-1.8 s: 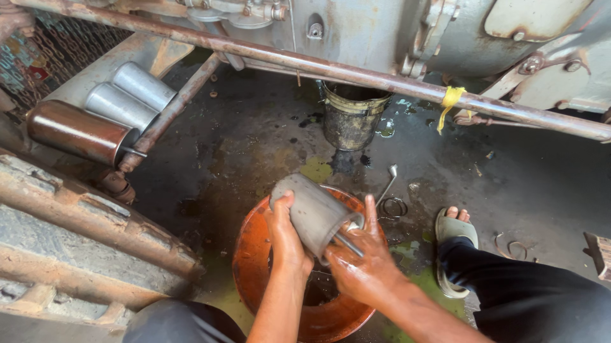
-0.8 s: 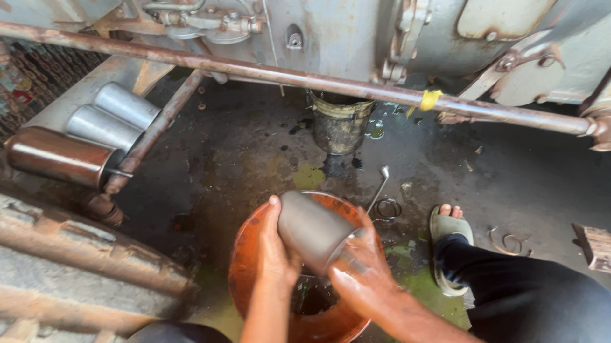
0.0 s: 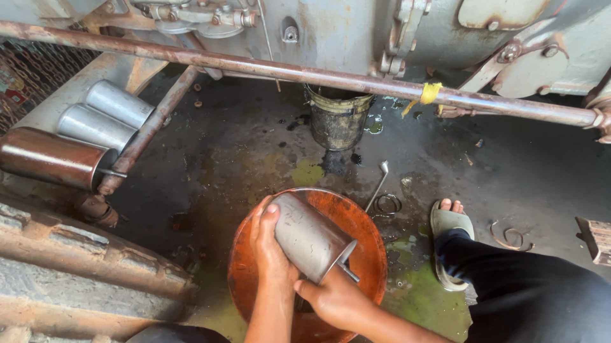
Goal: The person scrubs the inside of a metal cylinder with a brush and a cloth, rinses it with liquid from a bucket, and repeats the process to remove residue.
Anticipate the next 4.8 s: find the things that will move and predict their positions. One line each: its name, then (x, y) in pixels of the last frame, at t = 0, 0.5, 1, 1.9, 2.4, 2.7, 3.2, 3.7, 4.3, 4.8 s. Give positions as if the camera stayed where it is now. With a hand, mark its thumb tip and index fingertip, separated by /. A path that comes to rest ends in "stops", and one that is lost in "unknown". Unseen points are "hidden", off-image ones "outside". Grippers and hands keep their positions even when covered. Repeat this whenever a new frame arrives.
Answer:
grey metal cylinder with centre bolt: (311, 237) (317, 239) (316, 239) (285, 229) (269, 233) (273, 228) (267, 216) (268, 222) (263, 206) (247, 214)
blue scrubbing cloth: hidden hidden hidden (290, 270) (368, 225) (366, 226) (342, 265) hidden hidden hidden
green-handled screwdriver with yellow shaft: hidden hidden hidden hidden hidden hidden hidden hidden (339, 247) (332, 273)
left hand: (273, 204)/(275, 193) (284, 209)/(277, 197) (284, 211)/(276, 201) (240, 212)/(264, 204) (241, 222)/(257, 204) (235, 223)/(257, 204) (221, 217)/(239, 204) (218, 226)/(239, 207) (214, 213)/(235, 194) (195, 226)/(217, 207)
right hand: (301, 285)/(295, 261) (319, 285)/(304, 247) (314, 285)/(309, 268) (314, 288)/(296, 278) (354, 221)/(358, 216) (359, 213)/(348, 203) (351, 268)/(338, 256) (319, 291)/(313, 279) (340, 240)/(338, 221) (324, 265)/(324, 237)

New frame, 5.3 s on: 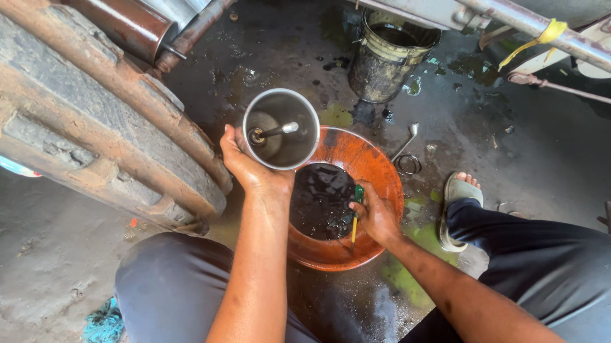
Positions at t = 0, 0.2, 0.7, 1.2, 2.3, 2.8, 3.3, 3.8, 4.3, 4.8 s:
grey metal cylinder with centre bolt: (280, 131) (287, 131) (293, 131) (296, 133) (309, 147) (314, 144) (318, 145) stops
green-handled screwdriver with yellow shaft: (356, 213) (355, 213) (360, 212) (359, 214) (387, 140) (331, 153) (329, 159) (335, 169) stops
left hand: (226, 132)/(252, 114) (233, 131)/(260, 115) (243, 130)/(269, 115) (246, 131)/(271, 117) (261, 131)/(282, 133) (260, 128)/(287, 119) (262, 128)/(291, 118) (265, 125)/(297, 118) stops
right hand: (351, 205)/(357, 182) (350, 206)/(356, 183) (354, 206)/(357, 184) (355, 205)/(357, 184) (420, 161)/(442, 142) (357, 178)/(358, 159) (366, 188)/(350, 171) (342, 192)/(352, 173) stops

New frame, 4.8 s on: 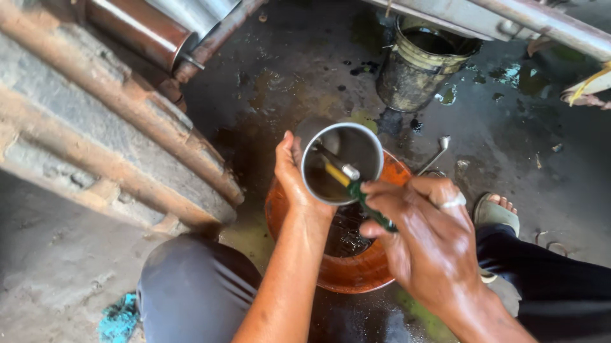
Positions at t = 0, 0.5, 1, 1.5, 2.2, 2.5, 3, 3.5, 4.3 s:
grey metal cylinder with centre bolt: (338, 160) (332, 158) (317, 164) (320, 168) (327, 167) (323, 159) (317, 172) (355, 161) (362, 160)
green-handled screwdriver with yellow shaft: (355, 189) (360, 179) (365, 167) (355, 187) (355, 184) (338, 171) (337, 186) (385, 179) (384, 174)
left hand: (284, 133)/(316, 127) (282, 132)/(306, 138) (280, 139)/(317, 133) (278, 142)/(307, 141) (279, 143)/(314, 137) (266, 155)/(297, 146) (281, 138)/(309, 139) (313, 118)/(336, 119) (320, 125)/(318, 131)
right hand: (361, 218)/(376, 200) (366, 212)/(378, 186) (367, 202)/(376, 172) (350, 206)/(363, 182) (354, 195)/(360, 179) (342, 183)/(344, 172) (323, 185)/(342, 182) (402, 180)/(398, 180) (391, 188)/(396, 167)

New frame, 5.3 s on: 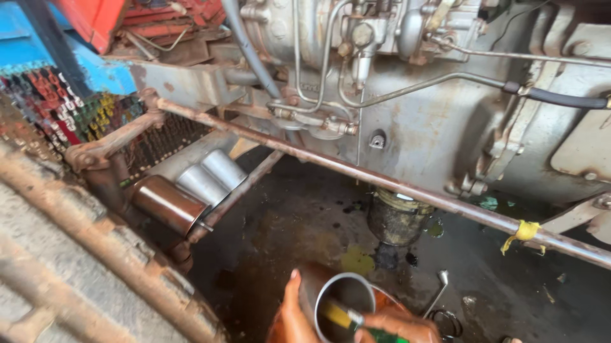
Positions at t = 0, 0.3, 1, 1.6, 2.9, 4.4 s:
grey metal cylinder with centre bolt: (338, 301) (331, 289) (319, 314) (314, 308) (317, 305) (328, 304)
green-handled screwdriver with yellow shaft: (358, 327) (348, 316) (342, 337) (336, 338) outside (346, 324)
left hand: (295, 263)/(312, 265) (287, 259)/(319, 258) (274, 283)/(310, 279) (265, 288)/(300, 275) (267, 290)/(303, 276) (284, 277)/(312, 272)
right hand: (357, 323)/(358, 312) (351, 331)/(353, 313) outside/(341, 324) outside/(343, 333) outside outside/(360, 324)

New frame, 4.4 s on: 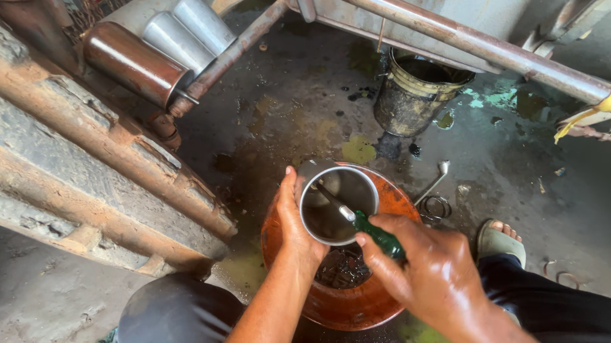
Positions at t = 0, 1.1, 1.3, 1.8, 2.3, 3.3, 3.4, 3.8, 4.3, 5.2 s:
green-handled screwdriver with yellow shaft: (364, 222) (352, 227) (350, 227) (351, 229) (349, 226) (347, 225) (345, 231) (352, 226) (352, 232) (349, 239)
left hand: (287, 171)/(319, 169) (281, 180)/(318, 169) (281, 180)/(314, 172) (280, 177)/(312, 170) (280, 181)/(311, 172) (281, 181)/(310, 175) (282, 183)/(312, 178) (285, 181)/(312, 178) (287, 179)/(316, 175) (280, 183)/(311, 175)
right hand: (368, 244)/(381, 222) (358, 241)/(357, 222) (359, 249)/(357, 226) (354, 253)/(357, 225) (353, 241)/(349, 225) (355, 239)/(352, 221) (352, 250)/(350, 229) (360, 243)/(358, 223) (357, 251)/(357, 227) (356, 254)/(350, 232)

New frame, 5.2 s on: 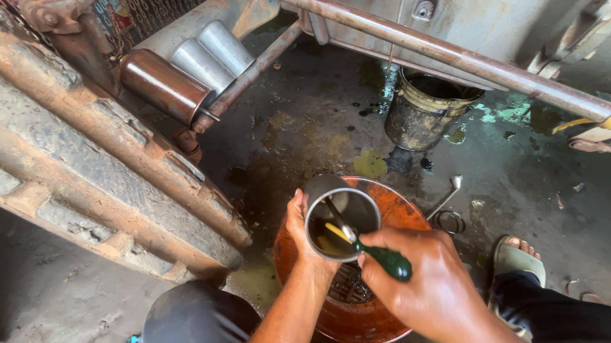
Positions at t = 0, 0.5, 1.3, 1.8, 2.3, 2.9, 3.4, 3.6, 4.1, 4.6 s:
green-handled screwdriver with yellow shaft: (360, 246) (361, 245) (373, 228) (364, 243) (360, 243) (357, 239) (355, 238) (355, 239) (350, 237) (348, 251)
left hand: (295, 192)/(324, 186) (295, 191)/(325, 184) (307, 184)/(336, 185) (301, 183)/(333, 181) (300, 190)/(330, 186) (298, 191)/(327, 185) (298, 188)/(329, 186) (296, 189)/(330, 185) stops
right hand: (366, 260)/(360, 239) (361, 258)/(359, 240) (379, 249)/(379, 226) (369, 261)/(364, 245) (364, 260)/(362, 243) (364, 252)/(359, 233) (359, 259)/(366, 254) (360, 256)/(363, 251) (353, 258)/(353, 244) (347, 272)/(346, 254)

